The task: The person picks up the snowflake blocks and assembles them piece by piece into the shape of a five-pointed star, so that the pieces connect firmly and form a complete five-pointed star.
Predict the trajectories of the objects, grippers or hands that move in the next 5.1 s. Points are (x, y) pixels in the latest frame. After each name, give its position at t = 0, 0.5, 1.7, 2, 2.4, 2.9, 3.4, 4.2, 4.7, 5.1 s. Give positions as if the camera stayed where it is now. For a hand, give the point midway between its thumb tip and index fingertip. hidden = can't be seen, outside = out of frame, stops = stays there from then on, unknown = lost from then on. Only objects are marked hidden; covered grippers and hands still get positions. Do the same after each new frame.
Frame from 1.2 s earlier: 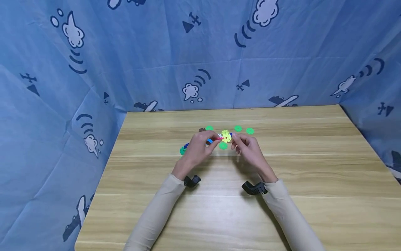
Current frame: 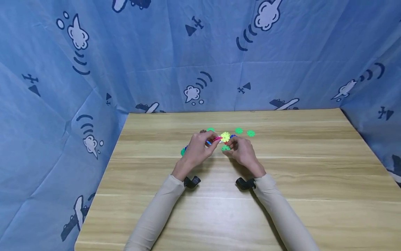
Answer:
joined pink and yellow snowflake blocks: (222, 138) (223, 138) (222, 139) (222, 139) (222, 139) (221, 139) (220, 139) (215, 141) (196, 135) (189, 143)
green snowflake block: (226, 148) (230, 143) (228, 137) (227, 137) (227, 137) (225, 138) (224, 138) (219, 140) (200, 133) (192, 140)
left hand: (226, 140) (227, 142) (227, 142) (228, 142) (228, 142) (227, 142) (227, 142) (221, 144) (202, 137) (194, 139)
right hand: (232, 149) (238, 146) (236, 138) (235, 138) (235, 140) (233, 140) (233, 141) (229, 142) (233, 141) (238, 142)

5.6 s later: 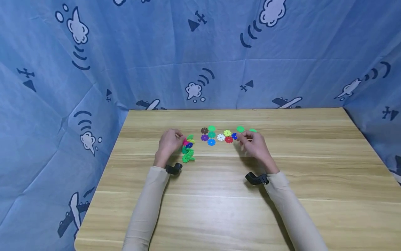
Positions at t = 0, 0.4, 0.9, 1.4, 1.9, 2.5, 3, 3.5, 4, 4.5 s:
green snowflake block: (253, 130) (253, 131) (253, 132) (253, 135) (255, 138) (252, 142) (245, 143) (238, 140) (231, 137) (229, 136)
light blue snowflake block: (212, 142) (212, 142) (212, 142) (212, 142) (212, 142) (213, 145) (213, 145) (215, 139) (222, 137) (221, 136)
left hand: (191, 137) (199, 132) (208, 135) (217, 141) (219, 142) (219, 146) (221, 147) (224, 142) (229, 140) (229, 139)
right hand: (244, 138) (252, 134) (259, 132) (260, 135) (262, 139) (260, 141) (254, 141) (247, 139) (239, 136) (237, 136)

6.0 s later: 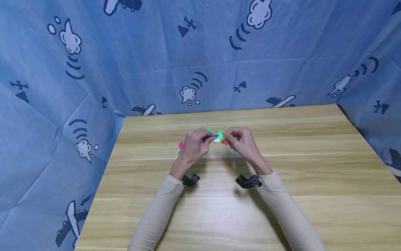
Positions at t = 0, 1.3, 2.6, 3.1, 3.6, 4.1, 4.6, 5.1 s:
dark blue snowflake block: hidden hidden (231, 135) (232, 138) (231, 136) (226, 134) (222, 135) (222, 136)
right hand: (230, 136) (230, 137) (238, 136) (240, 138) (238, 137) (235, 135) (230, 136) (230, 137)

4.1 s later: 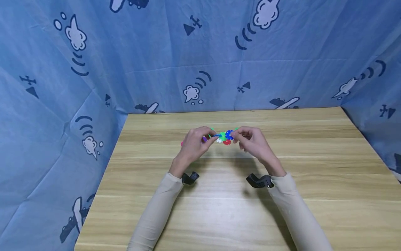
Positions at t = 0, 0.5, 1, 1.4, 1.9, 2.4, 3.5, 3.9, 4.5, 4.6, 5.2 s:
green snowflake block: (222, 136) (221, 137) hidden hidden hidden hidden (204, 139) (202, 150) (200, 152) stops
light blue snowflake block: (217, 135) (217, 137) (217, 136) (218, 136) (216, 137) (216, 137) (199, 138) (198, 149) (198, 151) (198, 151) (194, 151)
dark blue snowflake block: (229, 135) (225, 136) (225, 136) (225, 136) (224, 138) (223, 137) (204, 136) (203, 146) (200, 147) stops
left hand: (224, 137) (225, 139) (226, 138) (225, 138) (226, 137) (225, 137) (205, 136) (205, 145) (204, 148) (204, 148) (201, 146)

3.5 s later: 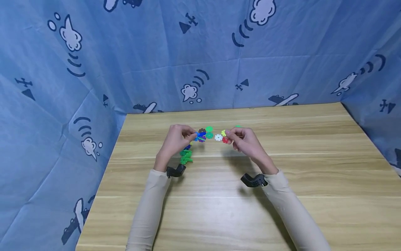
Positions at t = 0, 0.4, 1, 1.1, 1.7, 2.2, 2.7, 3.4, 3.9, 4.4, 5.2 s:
green snowflake block: (202, 138) (201, 149) (198, 151) (198, 151) (198, 151) (198, 151) (198, 151) (198, 151) (198, 151) (198, 151) hidden
light blue snowflake block: (197, 137) (197, 148) (196, 150) (196, 150) (193, 150) (193, 150) (193, 150) (193, 150) hidden hidden hidden
dark blue snowflake block: (202, 135) (201, 145) (198, 146) (198, 146) (198, 146) (198, 146) (198, 146) (198, 146) (198, 146) (198, 146) hidden
purple snowflake block: (202, 139) (202, 139) (202, 139) (202, 139) (202, 139) (202, 139) (202, 139) (202, 139) (202, 137) (203, 137) (210, 136)
left hand: (204, 135) (203, 144) (202, 147) (202, 147) (200, 145) (200, 143) (202, 138) (204, 137) (209, 138) (210, 138) (217, 140)
right hand: (232, 135) (233, 135) (238, 135) (238, 134) (238, 134) (239, 135) (233, 138) (236, 142) (236, 144) (238, 142) (231, 137)

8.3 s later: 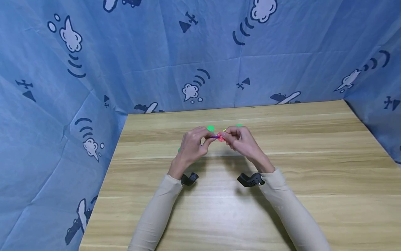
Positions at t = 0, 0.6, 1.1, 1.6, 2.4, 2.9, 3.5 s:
red snowflake block: (221, 137) (218, 134) (206, 126) (205, 127) (205, 128) (206, 128) (208, 130)
purple snowflake block: (215, 137) (211, 134) (200, 128) (199, 128) (199, 128) (201, 129) (203, 130)
brown snowflake block: (203, 131) (203, 131) (203, 131) (204, 132) (205, 133) (214, 131) (218, 129)
left hand: (222, 138) (218, 136) (207, 130) (206, 130) (206, 130) (208, 131) (210, 132)
right hand: (228, 137) (229, 135) (224, 132) (211, 131) (213, 136) (221, 133) (225, 130)

